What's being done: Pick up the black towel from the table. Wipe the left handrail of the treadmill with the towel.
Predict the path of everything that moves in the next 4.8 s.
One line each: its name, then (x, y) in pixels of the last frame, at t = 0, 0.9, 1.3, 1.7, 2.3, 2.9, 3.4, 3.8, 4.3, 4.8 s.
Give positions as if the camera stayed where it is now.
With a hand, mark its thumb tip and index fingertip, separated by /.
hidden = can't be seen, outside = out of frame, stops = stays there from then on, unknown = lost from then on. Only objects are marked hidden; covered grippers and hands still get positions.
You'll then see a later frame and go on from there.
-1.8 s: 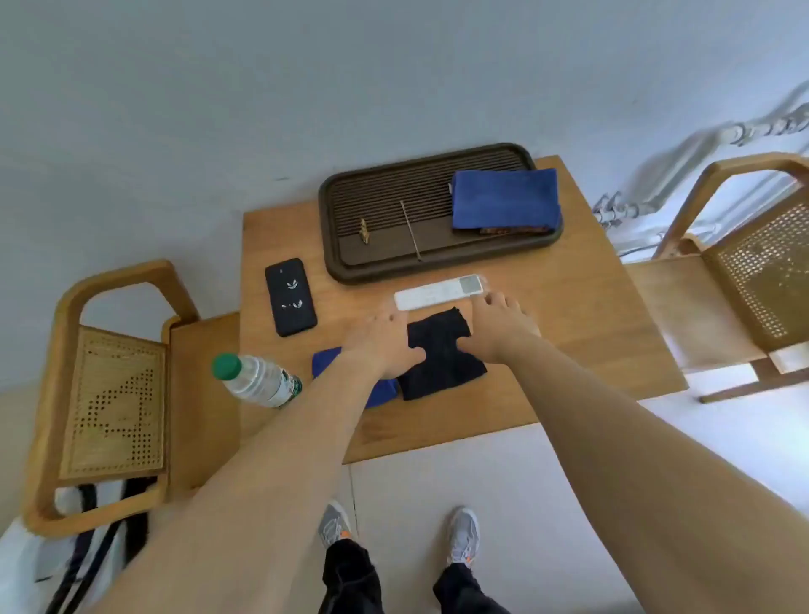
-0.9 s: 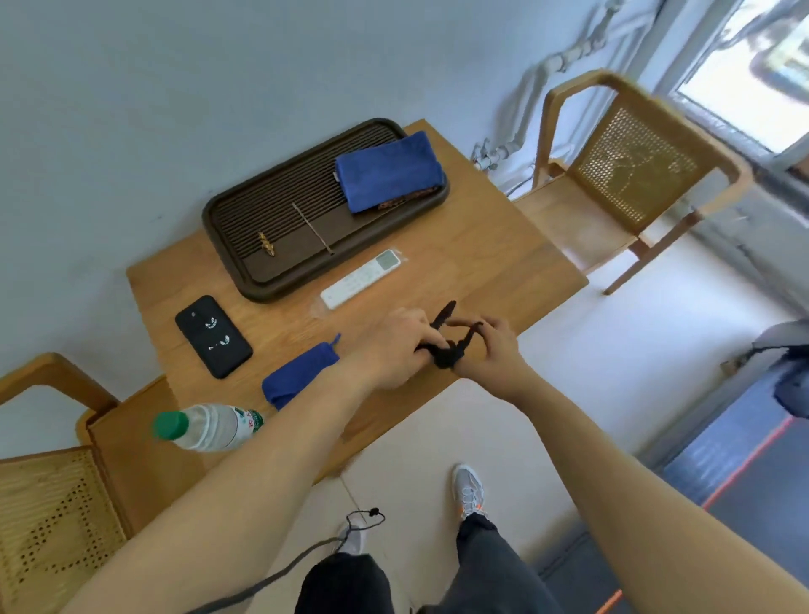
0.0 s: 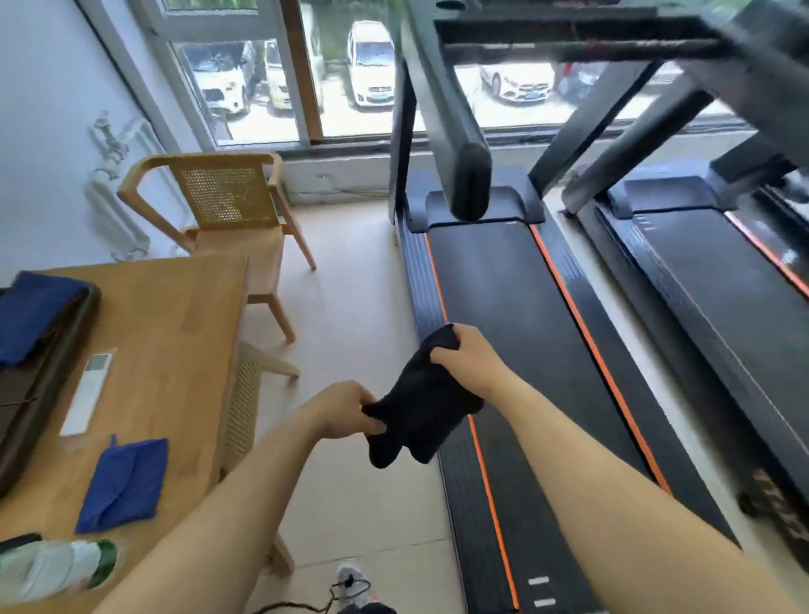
black towel: (422, 400) (601, 314) (552, 190) (516, 139) (467, 147) (448, 108) (460, 142) (455, 128) (468, 158) (471, 169)
left hand: (380, 428)/(375, 428) (552, 261)/(547, 264) (500, 123)/(500, 141) (460, 77)/(452, 81) (440, 99)/(410, 110) (438, 69)/(440, 101) (445, 105)/(445, 138) (447, 136)/(466, 152) (458, 174)/(465, 168) (447, 181)/(466, 179)
right hand: (433, 354)/(430, 350) (660, 229)/(640, 242) (579, 153)/(577, 158) (540, 121)/(521, 116) (486, 122)/(500, 128) (452, 79)/(449, 98) (465, 111)/(463, 131) (462, 124)/(471, 108) (470, 137)/(447, 142) (479, 168)/(480, 152)

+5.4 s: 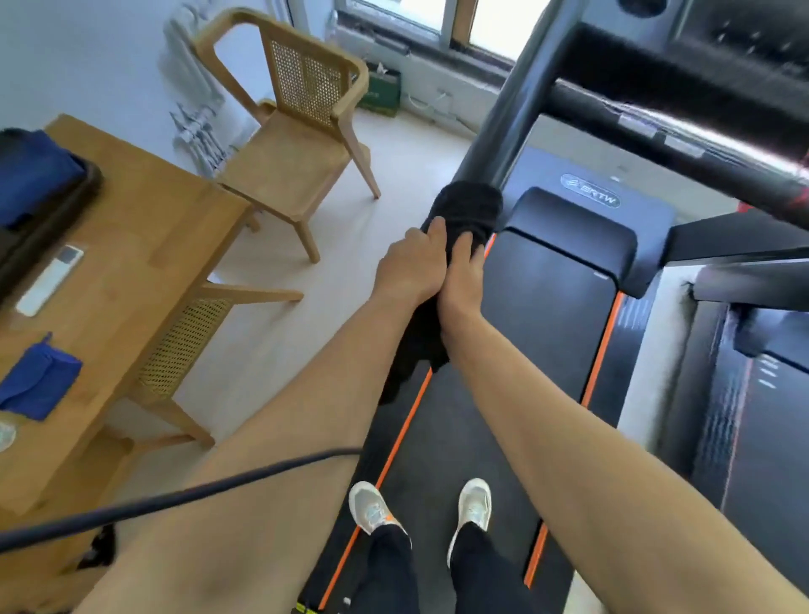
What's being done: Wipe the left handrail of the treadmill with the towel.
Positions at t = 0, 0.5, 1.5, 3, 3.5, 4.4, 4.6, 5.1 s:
black towel: (436, 291) (441, 272) (504, 119) outside outside outside (617, 4) outside
left hand: (436, 218)/(426, 241) (436, 218)/(428, 237) (503, 86)/(520, 109) outside outside (600, 1)/outside (598, 10)/outside outside
right hand: (460, 232)/(457, 232) (468, 228)/(467, 232) (517, 113)/(540, 104) outside outside (621, 9)/outside (612, 32)/(651, 13) (618, 6)/outside

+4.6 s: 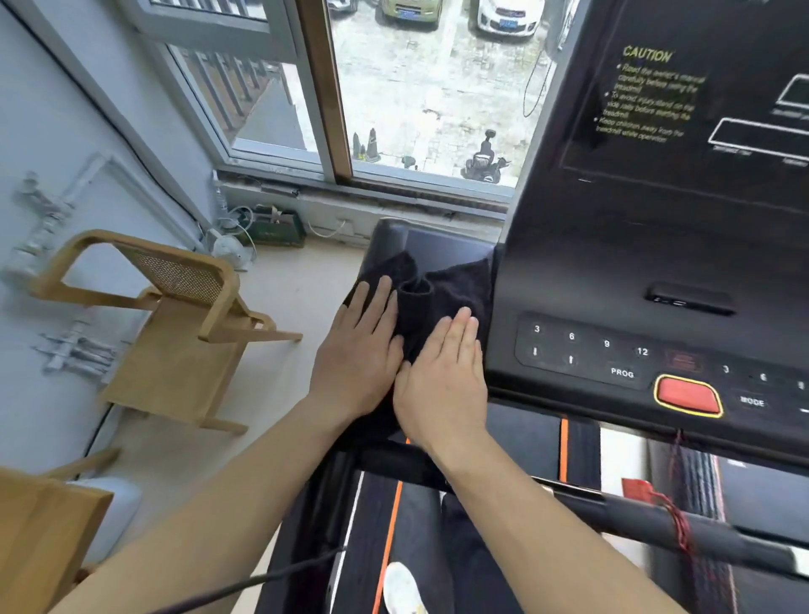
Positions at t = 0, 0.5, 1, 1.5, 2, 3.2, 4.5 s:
black towel: (415, 323) (424, 294) (418, 275) (407, 318) (421, 338) (436, 312) (430, 326)
left hand: (395, 337)/(385, 299) (414, 270)/(409, 233) (407, 241)/(404, 227) (413, 314)/(372, 263) (425, 319)/(361, 263) (428, 290)/(395, 223) (418, 321)/(391, 271)
right hand: (415, 364)/(455, 324) (417, 324)/(447, 288) (421, 271)/(448, 231) (409, 353)/(415, 325) (450, 342)/(457, 334) (474, 301)/(462, 280) (452, 331)/(476, 289)

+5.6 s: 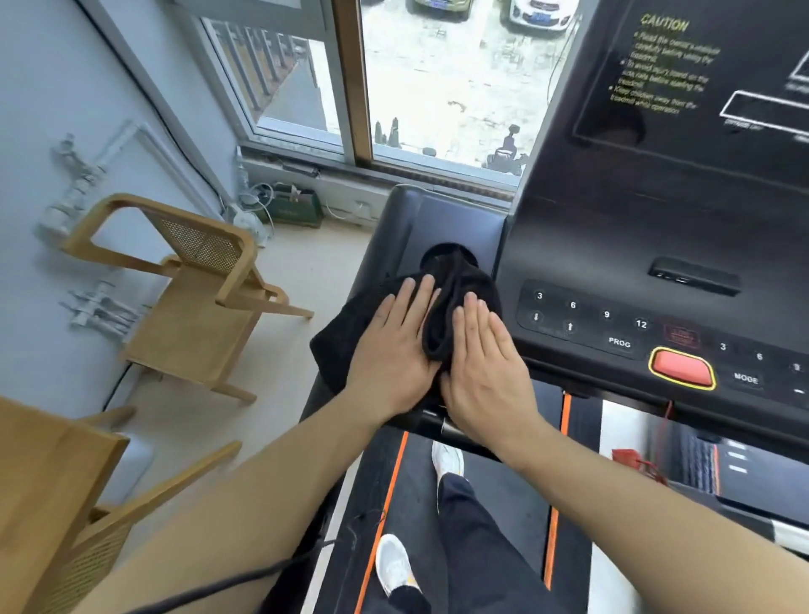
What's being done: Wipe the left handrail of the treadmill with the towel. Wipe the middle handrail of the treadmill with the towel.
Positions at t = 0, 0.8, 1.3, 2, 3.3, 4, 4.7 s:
black towel: (427, 332) (430, 328) (433, 307) (429, 279) (413, 406) (418, 431) (414, 427)
left hand: (439, 347)/(433, 294) (423, 324)/(429, 282) (438, 283)/(446, 248) (427, 255)/(409, 192) (406, 404)/(395, 381) (414, 421)/(413, 401) (417, 424)/(412, 413)
right hand: (454, 363)/(470, 311) (462, 339)/(453, 297) (436, 323)/(464, 307) (422, 297)/(460, 273) (479, 417)/(473, 404) (429, 431)/(436, 414) (436, 437)/(439, 427)

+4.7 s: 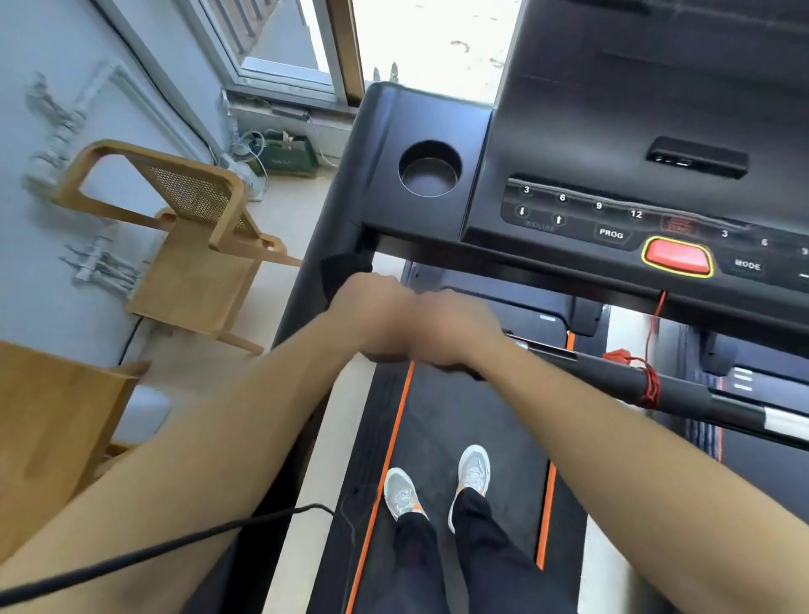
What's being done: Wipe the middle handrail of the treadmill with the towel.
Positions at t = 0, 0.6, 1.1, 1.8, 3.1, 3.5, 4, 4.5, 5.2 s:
black towel: (398, 335) (414, 336) (452, 341) (498, 371) (566, 364) (555, 384) (660, 414) (763, 386) (707, 423)
left hand: (402, 333)/(397, 323) (406, 337)/(401, 322) (440, 354)/(434, 335) (490, 359)/(484, 346) (538, 374)/(546, 356) (538, 350)/(545, 324) (651, 410)/(629, 395) (698, 344)/(710, 319) (684, 420)/(678, 405)
right hand: (420, 344)/(424, 334) (419, 346)/(429, 334) (454, 363)/(467, 348) (497, 368)/(508, 357) (585, 370)/(578, 365) (593, 419)/(605, 360) (707, 415)/(703, 406) outside (727, 439)/(722, 421)

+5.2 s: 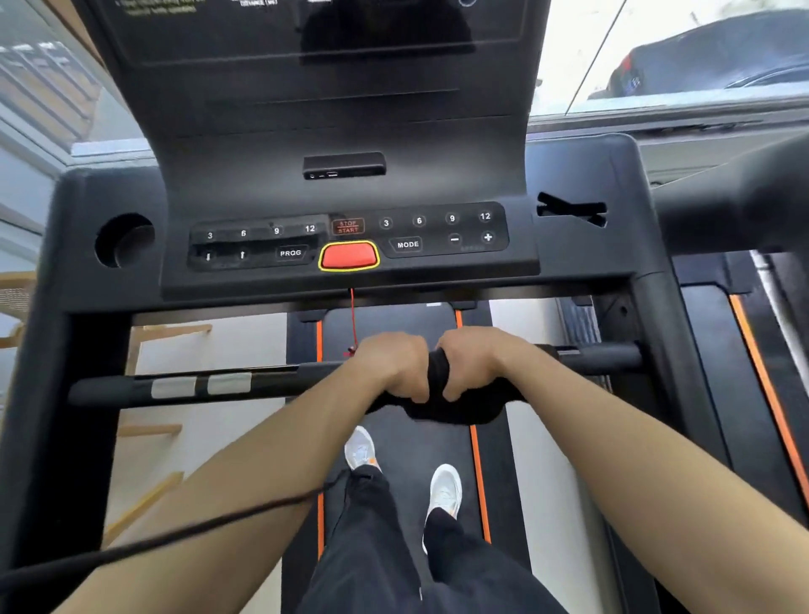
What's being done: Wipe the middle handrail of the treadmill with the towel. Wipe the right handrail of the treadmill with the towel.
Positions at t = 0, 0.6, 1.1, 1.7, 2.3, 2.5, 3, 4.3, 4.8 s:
black towel: (437, 386) (438, 376) (490, 376) (543, 363) (555, 359) (554, 361) (553, 358) (575, 204) (579, 218)
left hand: (418, 390)/(411, 379) (422, 381)/(419, 365) (476, 387)/(464, 369) (524, 376)/(516, 358) (537, 369)/(534, 360) (540, 369)/(537, 353) (540, 369)/(534, 337) (613, 119)/(578, 144) (606, 131)/(585, 147)
right hand: (450, 395)/(454, 379) (447, 384)/(450, 364) (505, 384)/(512, 361) (554, 374)/(567, 358) (574, 362)/(572, 359) (568, 366)/(569, 360) (576, 358)/(572, 330) (612, 130)/(593, 144) (618, 135)/(611, 131)

